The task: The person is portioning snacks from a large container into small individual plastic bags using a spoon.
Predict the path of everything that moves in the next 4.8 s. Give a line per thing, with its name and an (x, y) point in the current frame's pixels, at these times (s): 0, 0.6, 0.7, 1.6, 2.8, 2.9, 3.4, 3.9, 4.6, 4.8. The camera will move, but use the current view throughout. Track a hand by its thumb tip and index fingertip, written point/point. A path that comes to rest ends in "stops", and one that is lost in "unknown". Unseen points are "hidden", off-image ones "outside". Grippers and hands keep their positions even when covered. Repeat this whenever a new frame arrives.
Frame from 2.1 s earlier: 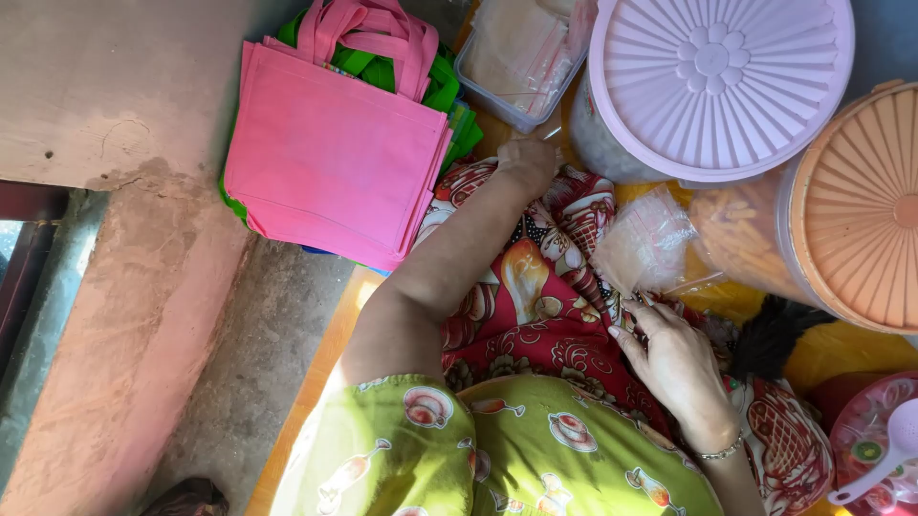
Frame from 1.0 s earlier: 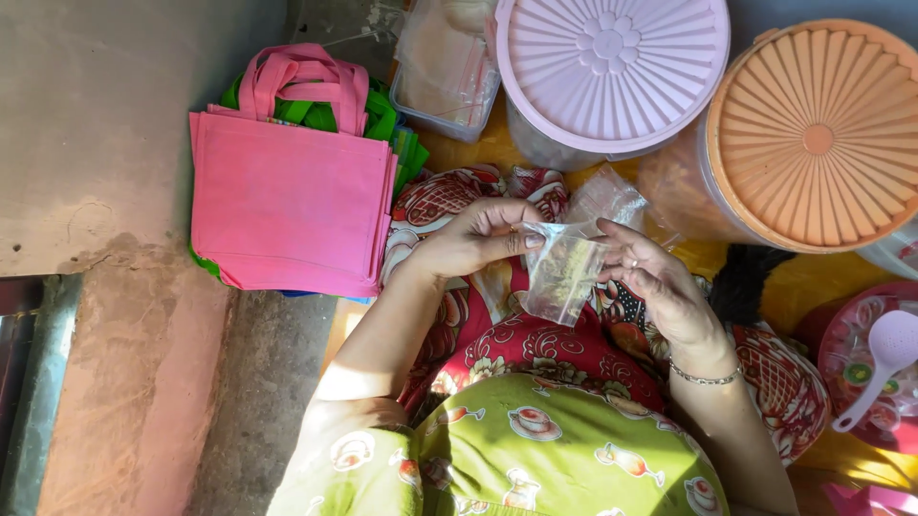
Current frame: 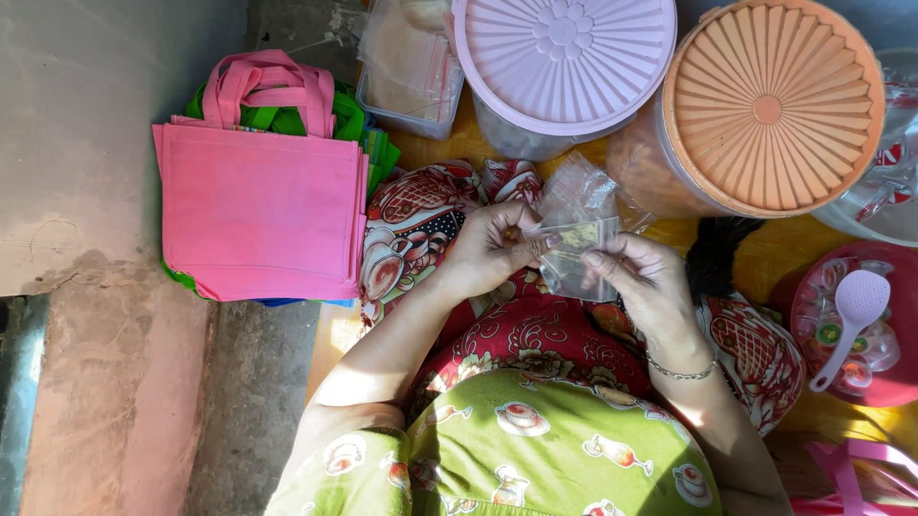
small clear zip bag: (578, 258) (596, 301) (578, 301) (528, 293) (531, 278) (527, 291) (562, 223) (569, 248) (557, 210) (562, 211)
left hand: (551, 244)/(546, 242) (577, 291)/(590, 257) (584, 310)/(604, 275) (565, 266)/(556, 264) (560, 248)/(573, 243) (561, 250)/(576, 244) (569, 223)/(539, 214) (577, 236)/(577, 238) (570, 228)/(566, 223) (576, 229)/(567, 229)
right hand: (589, 256)/(585, 258) (642, 235)/(656, 273) (618, 239)/(625, 272) (570, 254)/(566, 246) (573, 273)/(581, 248) (569, 283)/(579, 236) (587, 241)/(603, 238) (575, 243)/(585, 228) (572, 240)/(582, 228) (575, 238)/(576, 242)

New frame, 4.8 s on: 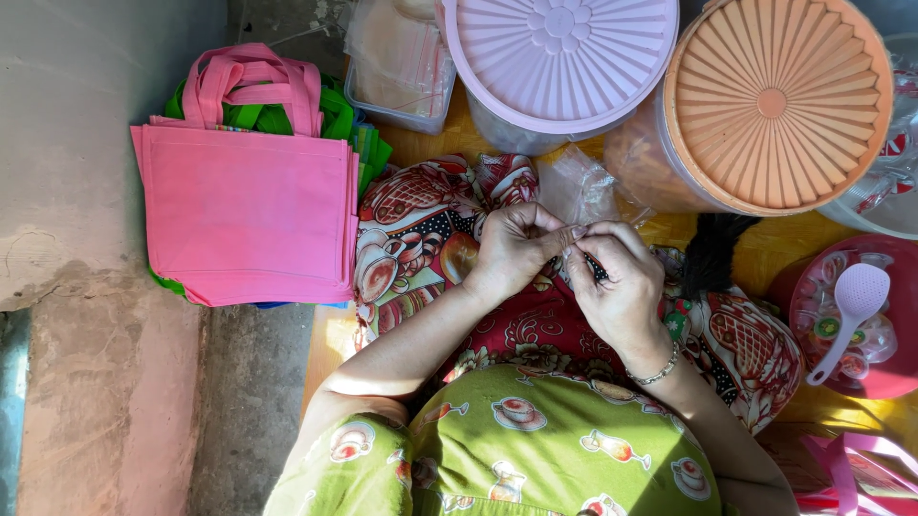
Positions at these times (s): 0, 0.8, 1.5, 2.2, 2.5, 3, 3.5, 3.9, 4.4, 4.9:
small clear zip bag: (561, 212) (556, 228) (485, 227) (484, 205) (521, 189) (497, 188) (499, 208) (529, 216) (529, 221) (507, 180)
round lilac ribbed lid: (559, 23) (559, 23) (556, 22) (554, 25) (553, 26) outside (785, 99) (783, 83) stops
lilac plastic spoon: (852, 315) (852, 315) (852, 315) (852, 315) (852, 315) (852, 315) (852, 315) (852, 315) (852, 315) (875, 317)
left hand: (575, 230)/(566, 230) (558, 253)/(554, 203) (506, 242)/(486, 201) (499, 223)/(483, 185) (539, 207)/(524, 142) (511, 211)/(493, 170) (530, 225)/(510, 185) (560, 233)/(545, 202) (557, 234)/(544, 196) (535, 196)/(514, 155)
right hand: (574, 242)/(576, 246) (589, 220)/(580, 210) (520, 134)/(524, 95) (524, 131)/(526, 121) (517, 135)/(521, 121) (747, 57)/(746, 56) (721, 204)/(736, 179) (767, 264)/(760, 237) (760, 248)/(764, 224) (873, 344)/(867, 355)

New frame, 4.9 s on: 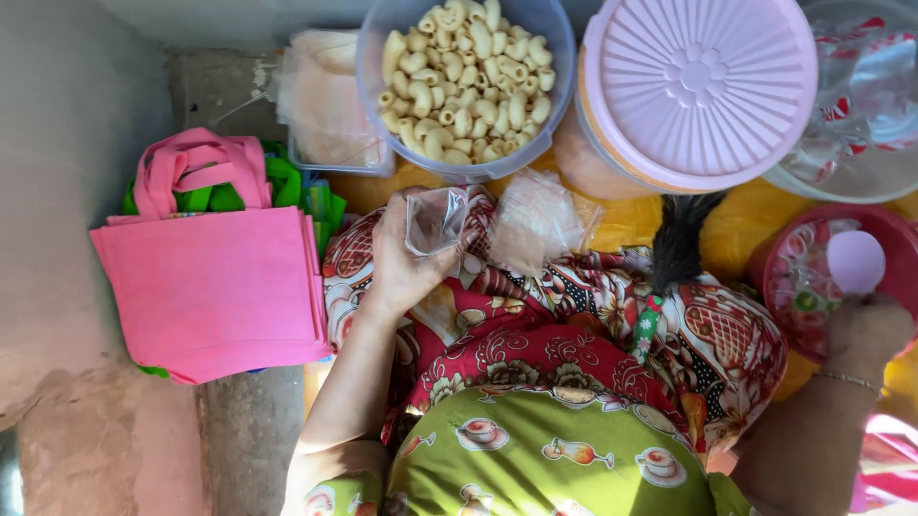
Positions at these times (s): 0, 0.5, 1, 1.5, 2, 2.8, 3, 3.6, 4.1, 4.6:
small clear zip bag: (436, 225) (424, 136) (448, 112) (448, 95) (449, 69) (459, 73) (459, 71) (467, 67) (457, 68) (457, 102)
lilac plastic spoon: (855, 272) (559, 65) (512, 83) (545, 107) (495, 73) (518, 34) (520, 13) outside outside (470, 23)
left hand: (467, 234)/(438, 200) (457, 126)/(425, 100) (477, 109)/(435, 89) (469, 106)/(445, 82) (489, 93)/outside (487, 103)/(448, 38) (495, 96)/(451, 30) (503, 77)/(459, 1) (507, 80)/(453, 14) (464, 52)/outside
right hand: (860, 298)/(858, 311) (602, 94)/(584, 42) (536, 73)/(537, 89) (476, 104)/(471, 102) (507, 75)/(491, 65) (569, 30)/(543, 14) (573, 12)/outside outside (474, 37)/outside (499, 38)/(493, 21)

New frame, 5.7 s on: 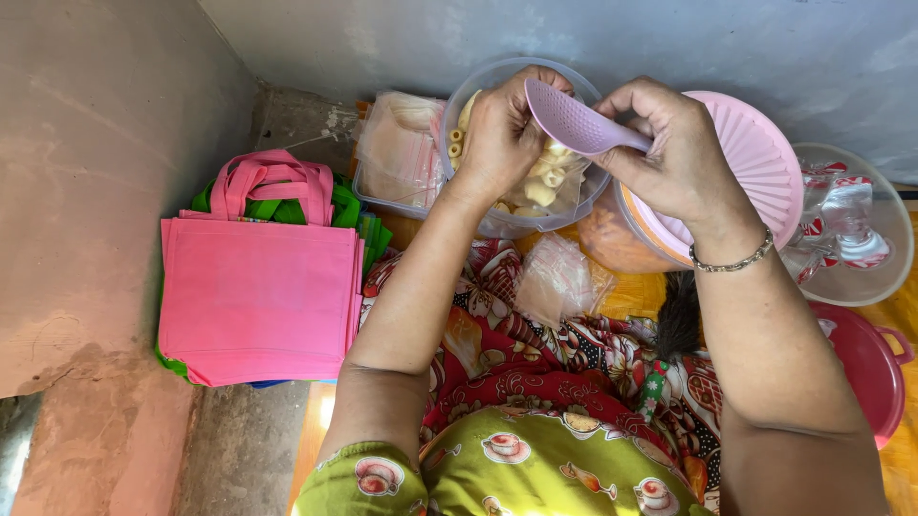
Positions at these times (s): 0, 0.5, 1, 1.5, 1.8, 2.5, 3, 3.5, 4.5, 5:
small clear zip bag: (551, 175) (633, 30) (558, 152) (561, 190) (557, 200) (570, 209) (570, 210) (568, 237) (564, 232) (535, 162)
lilac plastic spoon: (591, 126) (596, 86) (619, 119) (613, 139) (613, 148) (617, 142) (606, 157) (588, 185) (599, 185) (556, 203)
left hand: (550, 105)/(564, 99) (489, 87)/(480, 66) (552, 194)/(552, 150) (572, 214)/(570, 180) (564, 243)/(564, 183) (556, 198)/(572, 199) (562, 200)/(566, 192) (554, 211)/(567, 203) (565, 248)/(561, 184) (567, 238)/(517, 123)
right hand: (581, 148)/(594, 124) (628, 109)/(611, 79) (598, 160)/(610, 146) (603, 173)/(618, 168) (599, 182)/(619, 174) (601, 170)/(612, 163) (592, 192)/(595, 172) (577, 211)/(586, 197) (574, 219)/(584, 206) (539, 198)/(551, 200)

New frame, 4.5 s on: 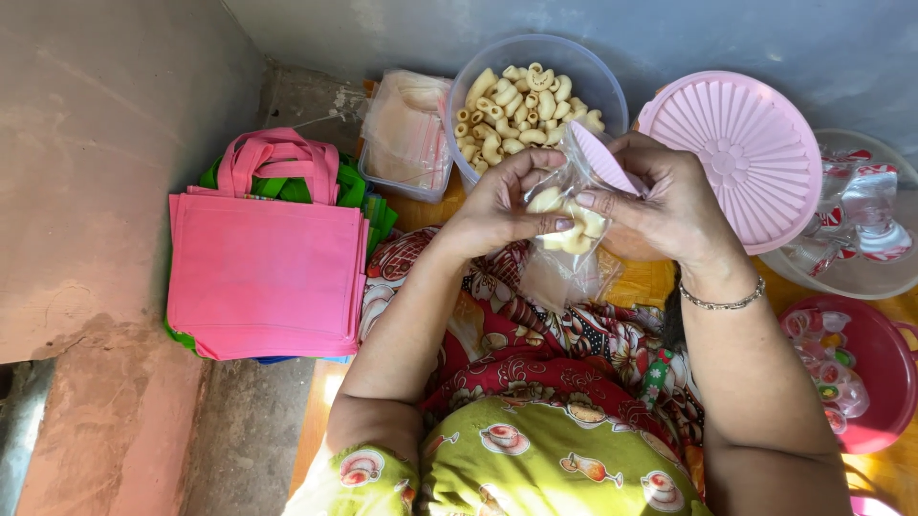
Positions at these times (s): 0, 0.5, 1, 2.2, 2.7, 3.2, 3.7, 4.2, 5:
small clear zip bag: (568, 212) (540, 139) (493, 151) (430, 146) (432, 130) (541, 90) (562, 102) (555, 129) (551, 159)
lilac plastic spoon: (605, 163) (561, 181) (583, 107) (528, 129) (540, 111) (660, 50) (637, 47) (560, 90) (581, 91)
left hand: (569, 228)/(567, 163) (571, 218)/(523, 97) (513, 184)/(474, 124) (473, 165)/(419, 111) (479, 146)/(421, 96) (561, 120)/(520, 58) (596, 120)/(550, 78) (594, 125)/(572, 84) (577, 152)/(578, 105)
right hand: (578, 198)/(589, 185) (543, 176)/(556, 178) (568, 140)/(597, 118) (532, 137)/(528, 135) (561, 113)/(552, 105) (700, 47)/(669, 38) (657, 63)/(661, 50) (586, 113)/(574, 99) (592, 117)/(588, 101)

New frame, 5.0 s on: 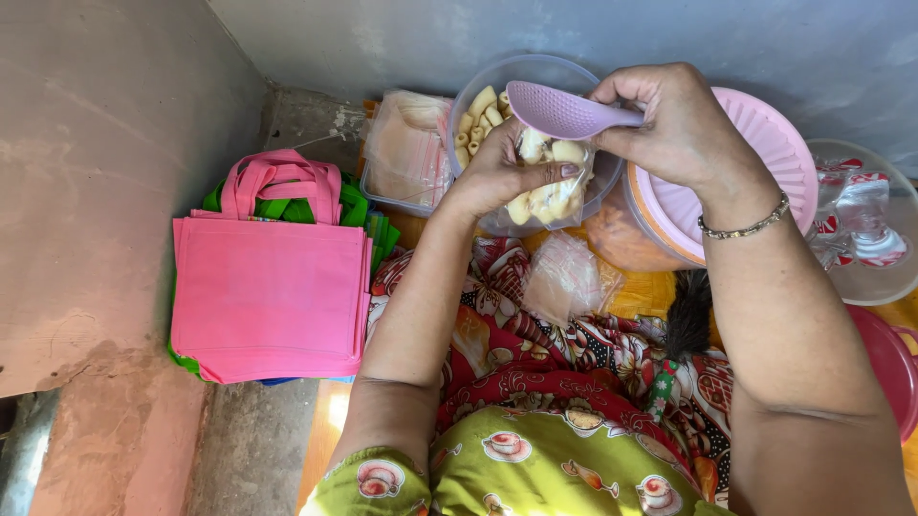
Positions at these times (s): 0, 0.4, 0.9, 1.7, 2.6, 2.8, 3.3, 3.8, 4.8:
small clear zip bag: (549, 179) (540, 190) (501, 151) (493, 101) (495, 120) (496, 112) (490, 88) (484, 77) (539, 122)
lilac plastic spoon: (577, 113) (562, 133) (592, 65) (583, 141) (535, 175) (535, 172) (532, 166) (531, 145) (625, 101)
left hand: (574, 172)/(574, 126) (548, 154)/(551, 117) (492, 118)/(500, 121) (495, 90)/(482, 51) (482, 120)/(490, 112) (485, 113)/(491, 101) (490, 88)/(491, 86) (509, 118)/(488, 68) (541, 150)/(531, 132)
right hand: (588, 138)/(584, 123) (595, 141)/(571, 127) (583, 87)/(588, 80) (604, 162)/(599, 148) (556, 192)/(547, 194) (553, 182)/(530, 171) (541, 170)/(523, 168) (538, 157)/(524, 150) (668, 99)/(641, 100)

